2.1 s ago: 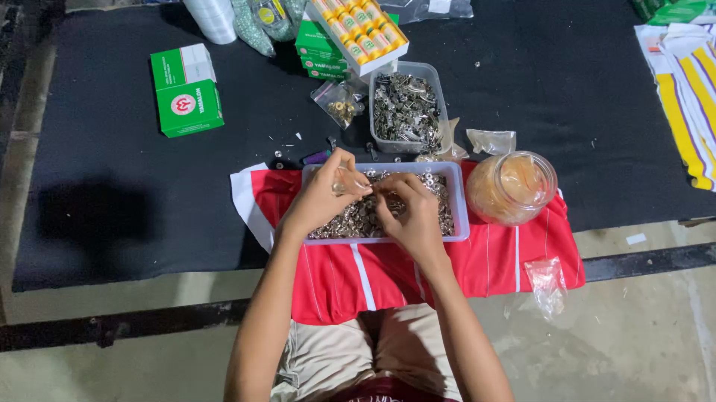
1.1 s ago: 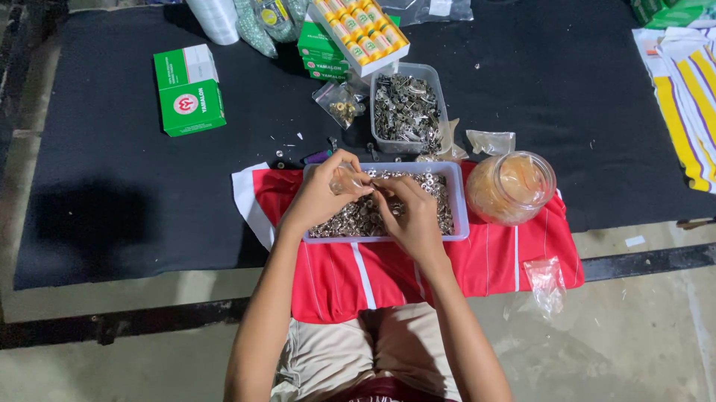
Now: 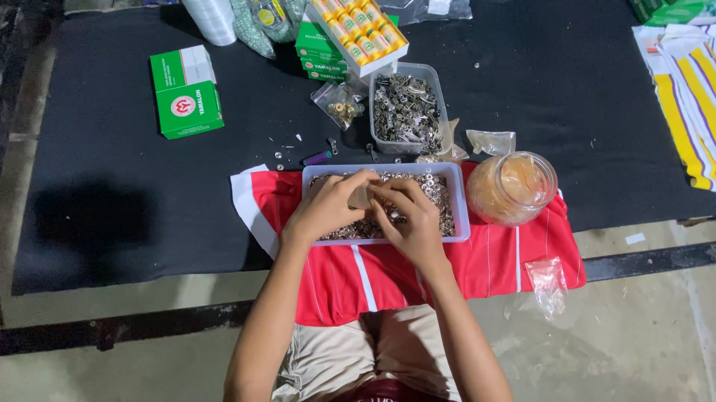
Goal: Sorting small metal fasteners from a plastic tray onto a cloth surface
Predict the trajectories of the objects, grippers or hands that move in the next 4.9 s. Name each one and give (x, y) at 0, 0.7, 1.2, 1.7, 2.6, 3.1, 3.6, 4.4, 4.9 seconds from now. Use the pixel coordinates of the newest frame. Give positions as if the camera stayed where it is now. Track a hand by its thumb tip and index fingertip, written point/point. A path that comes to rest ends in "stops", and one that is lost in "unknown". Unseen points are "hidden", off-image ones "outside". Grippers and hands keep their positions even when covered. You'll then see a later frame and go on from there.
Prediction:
small clear plastic bag of metal fasteners: (359, 197) (350, 182) (349, 178) (349, 176) (358, 180) (362, 186) (352, 177) (344, 166) (342, 163)
left hand: (359, 212)/(377, 180) (376, 193)/(367, 162) (375, 194)/(358, 158) (361, 184)/(356, 161) (366, 196)/(367, 170) (371, 201)/(375, 173) (365, 184)/(364, 164) (364, 173)/(348, 151) (358, 168)/(348, 142)
right hand: (373, 201)/(370, 189) (390, 185)/(390, 176) (374, 192)/(377, 182) (388, 192)/(392, 188) (393, 182)/(389, 174) (390, 185)/(381, 178) (395, 183)/(387, 173) (373, 202)/(372, 197) (368, 209)/(356, 201)

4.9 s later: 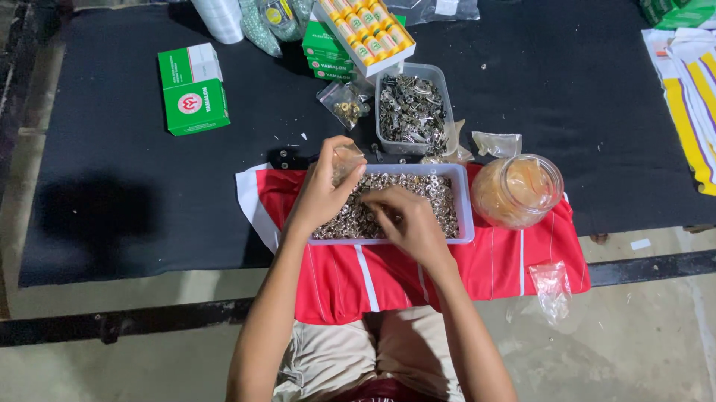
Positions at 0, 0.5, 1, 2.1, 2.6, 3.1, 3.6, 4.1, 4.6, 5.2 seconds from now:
small clear plastic bag of metal fasteners: (347, 163) (349, 164) (352, 168) (361, 189) (357, 201) (357, 203) (362, 208) (350, 199) (353, 204) (355, 209)
left hand: (363, 168)/(353, 142) (365, 170)/(354, 143) (369, 173)/(359, 154) (381, 201)/(371, 178) (372, 221)/(366, 191) (364, 220)/(359, 190) (367, 223)/(377, 196) (350, 213)/(369, 186) (361, 216)/(376, 195) (370, 218)/(376, 202)
right hand: (372, 210)/(360, 201) (358, 217)/(354, 207) (377, 191)/(372, 182) (400, 195)/(399, 187) (388, 225)/(386, 212) (390, 212)/(387, 201) (384, 220)/(383, 206) (385, 206)/(384, 197) (382, 211)/(382, 204) (384, 216)/(382, 206)

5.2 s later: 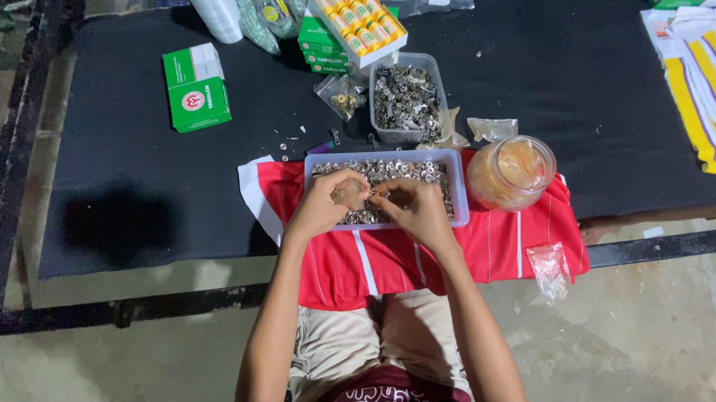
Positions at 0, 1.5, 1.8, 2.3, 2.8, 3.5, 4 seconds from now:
small clear plastic bag of metal fasteners: (349, 194) (358, 201) (360, 199) (359, 198) (343, 165) stops
left hand: (364, 203)/(369, 188) (372, 217)/(375, 190) (370, 221)/(375, 188) (366, 219)/(377, 172) (368, 181)/(350, 166) (367, 187)/(349, 174) (367, 181)/(348, 158)
right hand: (378, 200)/(376, 191) (372, 204)/(369, 200) (381, 204)/(367, 194) (365, 212)/(366, 181) (407, 179)/(404, 166) (382, 190)/(380, 181) (405, 189)/(390, 163)

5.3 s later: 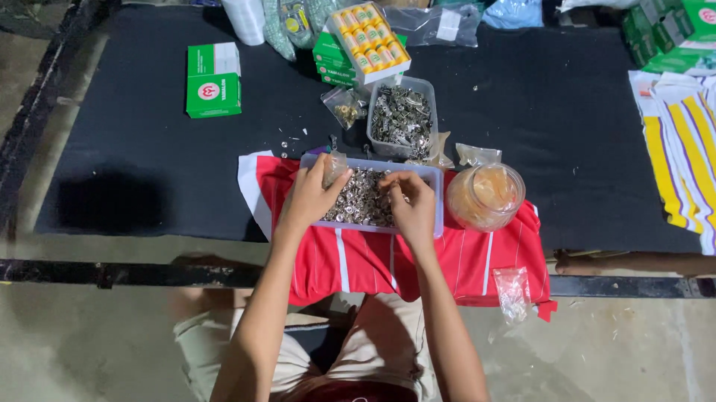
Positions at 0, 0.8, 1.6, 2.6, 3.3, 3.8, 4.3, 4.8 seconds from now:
small clear plastic bag of metal fasteners: (333, 171) (335, 169) (347, 196) (331, 172) (336, 172) (336, 172) (343, 178) (342, 180)
left hand: (354, 177)/(334, 159) (353, 177)/(331, 158) (358, 213)/(361, 184) (348, 171)/(340, 170) (355, 177)/(333, 161) (351, 179)/(339, 167) (357, 192)/(347, 171) (357, 192)/(349, 179)
right hand: (394, 185)/(384, 179) (370, 200)/(376, 199) (365, 194)/(362, 190) (366, 209)/(366, 200) (374, 188)/(384, 164) (375, 189)/(375, 176) (363, 193)/(364, 184) (369, 189)/(365, 186)

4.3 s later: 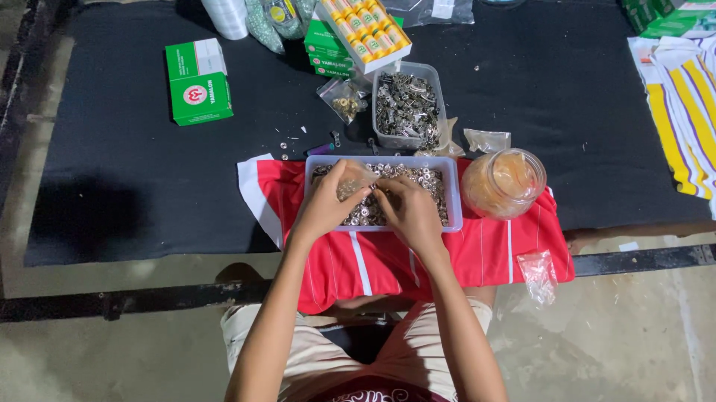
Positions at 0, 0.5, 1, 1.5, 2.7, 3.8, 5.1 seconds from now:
small clear plastic bag of metal fasteners: (355, 180) (354, 182) (362, 182) (350, 170) (361, 179) (362, 179) (364, 193)
left hand: (371, 194)/(357, 173) (372, 194)/(361, 180) (371, 186)/(369, 172) (356, 175)/(351, 180) (371, 185)/(361, 181) (370, 184)/(362, 185) (380, 202)/(374, 184)
right hand: (376, 193)/(375, 184) (383, 190)/(377, 186) (392, 185)/(383, 172) (383, 192)/(381, 180) stops

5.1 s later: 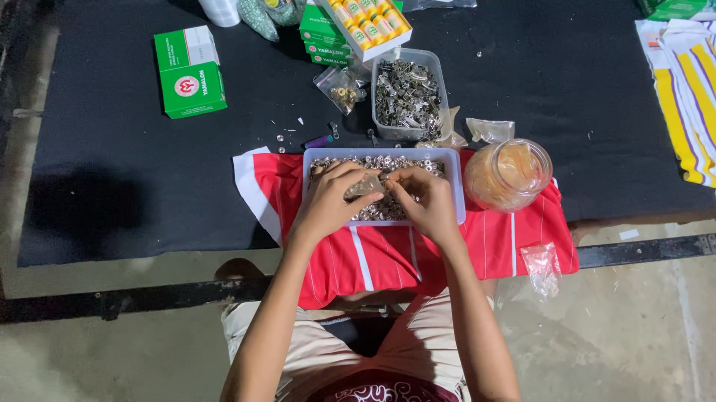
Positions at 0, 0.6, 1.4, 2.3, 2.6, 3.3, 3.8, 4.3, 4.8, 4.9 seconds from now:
small clear plastic bag of metal fasteners: (365, 186) (366, 185) (364, 177) (359, 172) stops
left hand: (381, 196)/(375, 178) (381, 192)/(378, 178) (379, 185)/(366, 182) (366, 177)/(363, 162) (369, 175)/(362, 166) (370, 175)/(359, 169) (367, 174)/(360, 167) (370, 174)/(357, 171) (373, 176)/(355, 176) (373, 177)/(356, 178)
right hand: (388, 184)/(388, 178) (389, 183)/(390, 177) (395, 174)/(394, 169) (398, 180)/(393, 162) (393, 181)/(388, 169) (387, 181)/(380, 172) (390, 171)/(388, 168) (389, 182)/(384, 174) (383, 176)/(380, 169) (387, 172)/(385, 167)

